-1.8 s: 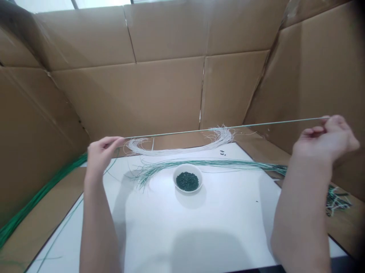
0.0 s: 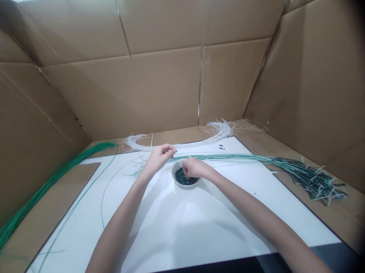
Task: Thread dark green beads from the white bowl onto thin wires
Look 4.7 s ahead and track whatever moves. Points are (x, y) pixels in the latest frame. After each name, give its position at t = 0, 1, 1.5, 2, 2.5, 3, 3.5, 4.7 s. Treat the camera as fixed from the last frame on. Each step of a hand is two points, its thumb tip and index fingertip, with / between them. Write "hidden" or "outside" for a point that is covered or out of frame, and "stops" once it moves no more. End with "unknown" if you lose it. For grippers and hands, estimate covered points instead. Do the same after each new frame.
right hand: (190, 176)/(187, 176) (182, 149)/(182, 150) (183, 149)/(182, 151) (185, 146)/(184, 144) (187, 145)/(185, 141) stops

